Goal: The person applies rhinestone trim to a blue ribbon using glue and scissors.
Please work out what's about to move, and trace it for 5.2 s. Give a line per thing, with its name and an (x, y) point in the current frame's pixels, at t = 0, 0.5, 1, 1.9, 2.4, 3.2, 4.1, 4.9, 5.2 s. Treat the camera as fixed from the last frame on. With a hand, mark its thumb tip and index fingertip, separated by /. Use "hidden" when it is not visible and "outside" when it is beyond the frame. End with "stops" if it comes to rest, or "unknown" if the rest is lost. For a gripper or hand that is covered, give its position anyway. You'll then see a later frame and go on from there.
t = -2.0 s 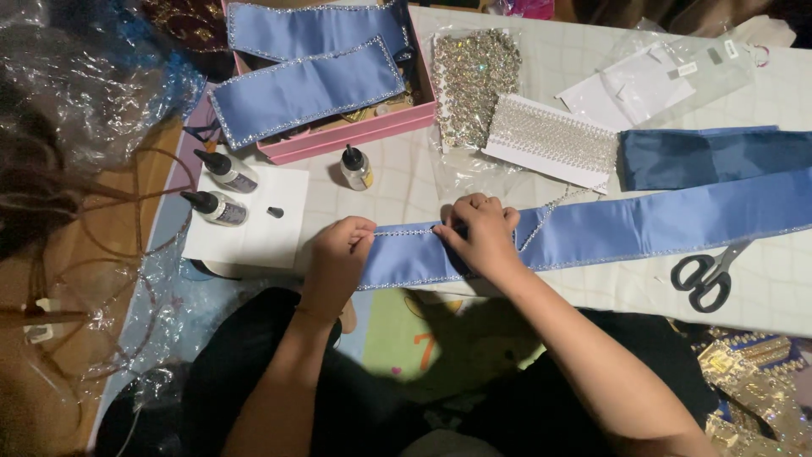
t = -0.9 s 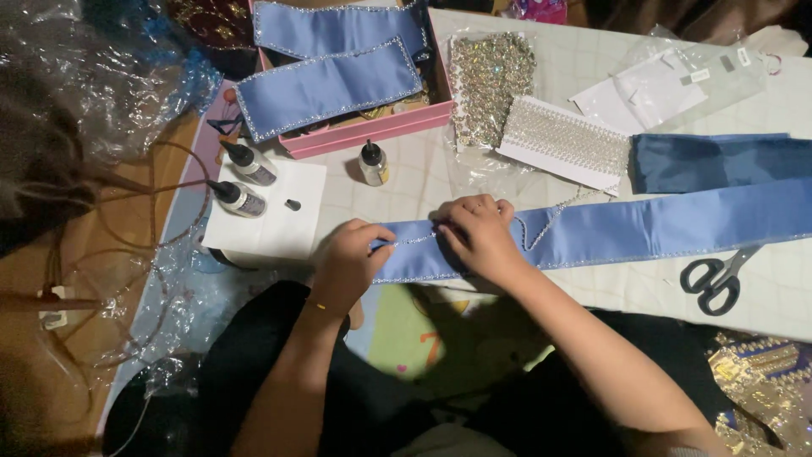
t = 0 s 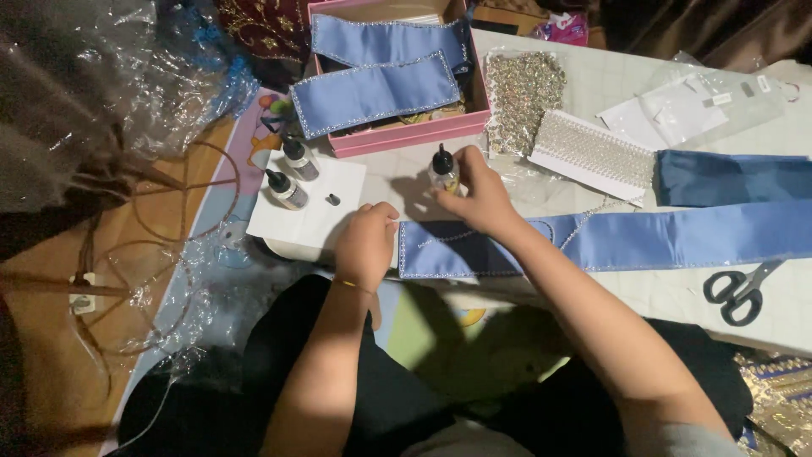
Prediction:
glue bottle with yellow label: (444, 171) (491, 207) (474, 214) (454, 186) (431, 174) (420, 178) stops
left hand: (394, 226)/(395, 220) (408, 238)/(382, 227) (406, 241)/(393, 231) (397, 232)/(393, 204) (386, 219)/(389, 201) (432, 197)/(410, 153) (435, 199)/(423, 154) stops
right hand: (433, 197)/(452, 165) (485, 222)/(490, 198) (470, 226)/(476, 207) (478, 163)/(455, 168) (431, 174)/(436, 147) (413, 191)/(419, 163) (403, 192)/(413, 160) stops

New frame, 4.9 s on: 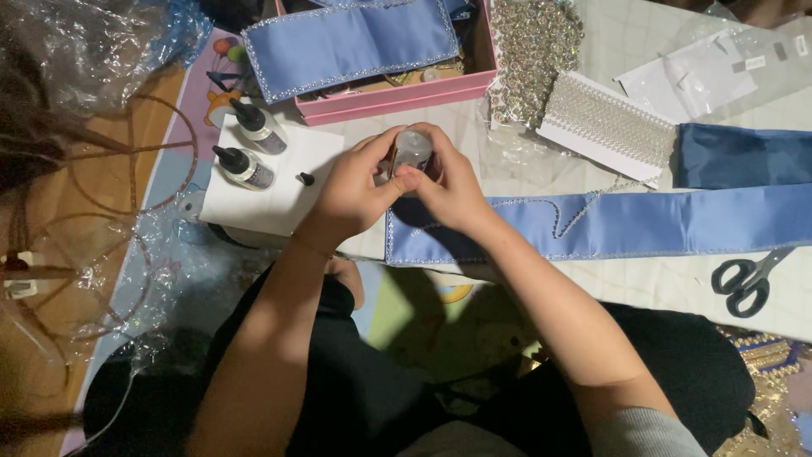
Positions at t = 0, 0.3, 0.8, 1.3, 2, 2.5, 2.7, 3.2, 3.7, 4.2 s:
glue bottle with yellow label: (410, 152) (410, 151) (410, 152) (414, 152) (420, 153) (417, 153) (412, 152) (417, 150) (424, 150) (434, 151)
left hand: (426, 180)/(413, 128) (426, 180)/(411, 128) (423, 181)/(408, 128) (428, 180)/(415, 128) (436, 183)/(420, 129) (434, 183)/(418, 128) (427, 183)/(411, 129) (431, 183)/(417, 127) (436, 177)/(421, 129) (449, 181)/(433, 130)
right hand: (393, 173)/(404, 133) (394, 171)/(404, 134) (394, 171)/(403, 136) (399, 170)/(408, 135) (405, 173)/(415, 135) (402, 173)/(412, 136) (391, 173)/(403, 134) (401, 172)/(411, 135) (407, 168)/(418, 134) (417, 168)/(428, 133)

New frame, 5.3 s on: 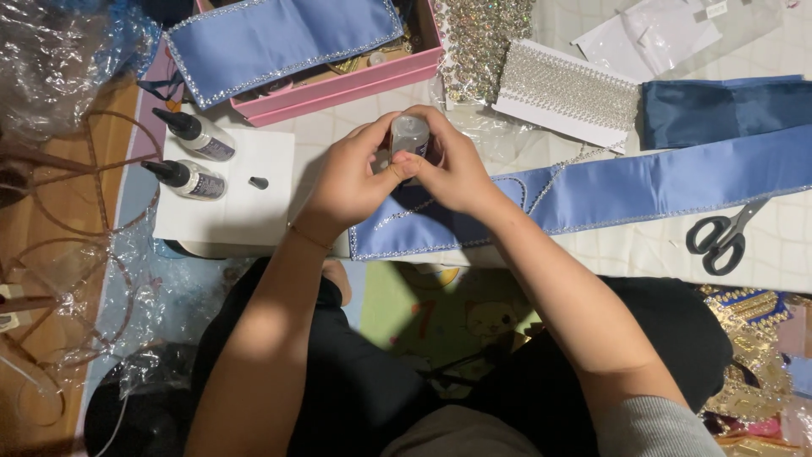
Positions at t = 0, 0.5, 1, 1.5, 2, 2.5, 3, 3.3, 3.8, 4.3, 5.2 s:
glue bottle with yellow label: (409, 137) (415, 136) (424, 135) (433, 132) (447, 128) (455, 120) (381, 151) (382, 150) (384, 150) (399, 146) (386, 149)
left hand: (426, 169)/(405, 115) (431, 166)/(413, 115) (436, 164)/(422, 114) (445, 162)/(431, 112) (455, 164)/(424, 87) (310, 126)/(299, 93) (318, 123)/(317, 95) (316, 125)/(316, 98) (330, 132)/(328, 102) (332, 135)/(333, 105) (342, 136)/(342, 107)
right hand: (392, 157)/(400, 119) (400, 156)/(407, 117) (411, 154)/(419, 115) (421, 151)/(429, 114) (451, 129)/(459, 94) (480, 103)/(471, 83) (369, 166)/(377, 121) (369, 166)/(376, 124) (372, 163)/(379, 123) (387, 158)/(396, 118) (369, 168)/(379, 123)

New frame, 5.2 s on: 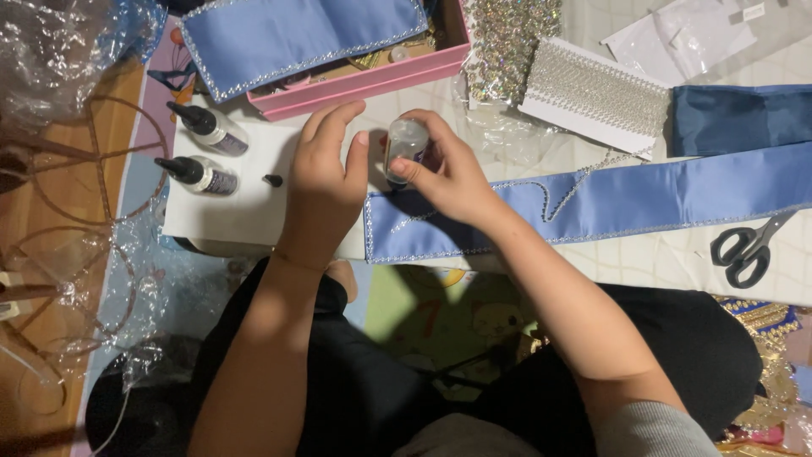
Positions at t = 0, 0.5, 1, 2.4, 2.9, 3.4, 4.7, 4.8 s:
glue bottle with yellow label: (405, 149) (423, 146) (430, 147) (460, 144) (470, 127) (459, 112) (354, 106) (354, 106)
strand of silver rhinestone trim: (425, 215) (425, 215) (425, 215) (425, 215) (425, 215) (425, 215) (451, 208) (448, 209)
left hand: (362, 135)/(364, 104) (372, 140)/(376, 109) (376, 140)/(383, 109) (387, 137)/(394, 105) (345, 108)/(353, 75) (445, 178)/(422, 107) (351, 174)/(341, 159) (362, 217)/(360, 206)
right hand: (387, 168)/(399, 121) (404, 161)/(416, 118) (411, 161)/(423, 118) (436, 154)/(452, 112) (492, 119)/(493, 84) (492, 96)/(438, 117) (481, 202)/(473, 195) (467, 204)/(463, 196)

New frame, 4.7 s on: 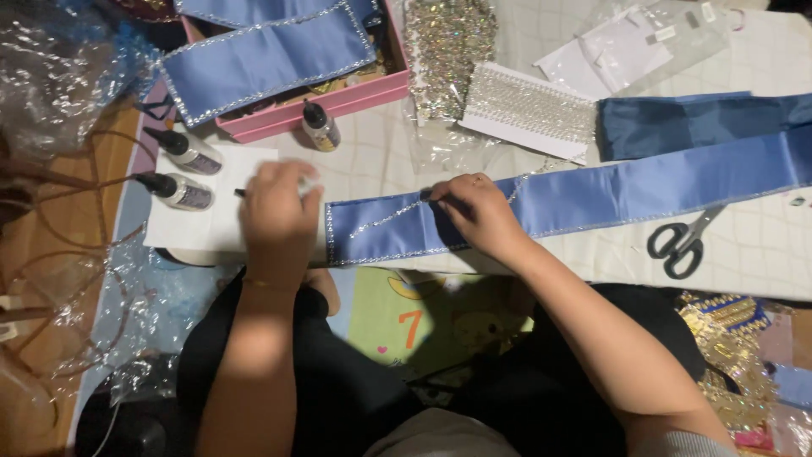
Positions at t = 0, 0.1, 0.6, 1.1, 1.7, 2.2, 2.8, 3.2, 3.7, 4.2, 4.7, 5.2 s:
strand of silver rhinestone trim: (409, 208) (406, 209) (392, 219) (383, 231) (393, 210) (393, 213) (386, 208) (369, 204) (361, 196) (387, 196) (392, 199) (393, 199)
left hand: (324, 188)/(313, 175) (338, 227)/(334, 215) (359, 231)/(347, 233) (355, 227)/(347, 231) (353, 221)/(345, 219) (358, 223)/(354, 214) (356, 216)/(351, 207) (355, 212)/(350, 204) (340, 201)/(343, 193) (338, 210)/(339, 201) (336, 204)/(330, 202) (331, 206)/(320, 200)
right hand: (444, 205)/(435, 199) (431, 208)/(426, 201) (409, 217)/(404, 205) (399, 222)/(397, 220) (411, 215)/(415, 211) (414, 219)/(414, 212) (405, 216)/(401, 211) (393, 208)/(383, 201) (380, 202)/(376, 197) (420, 201)/(418, 196) (428, 200)/(431, 196) (430, 203)/(432, 196)

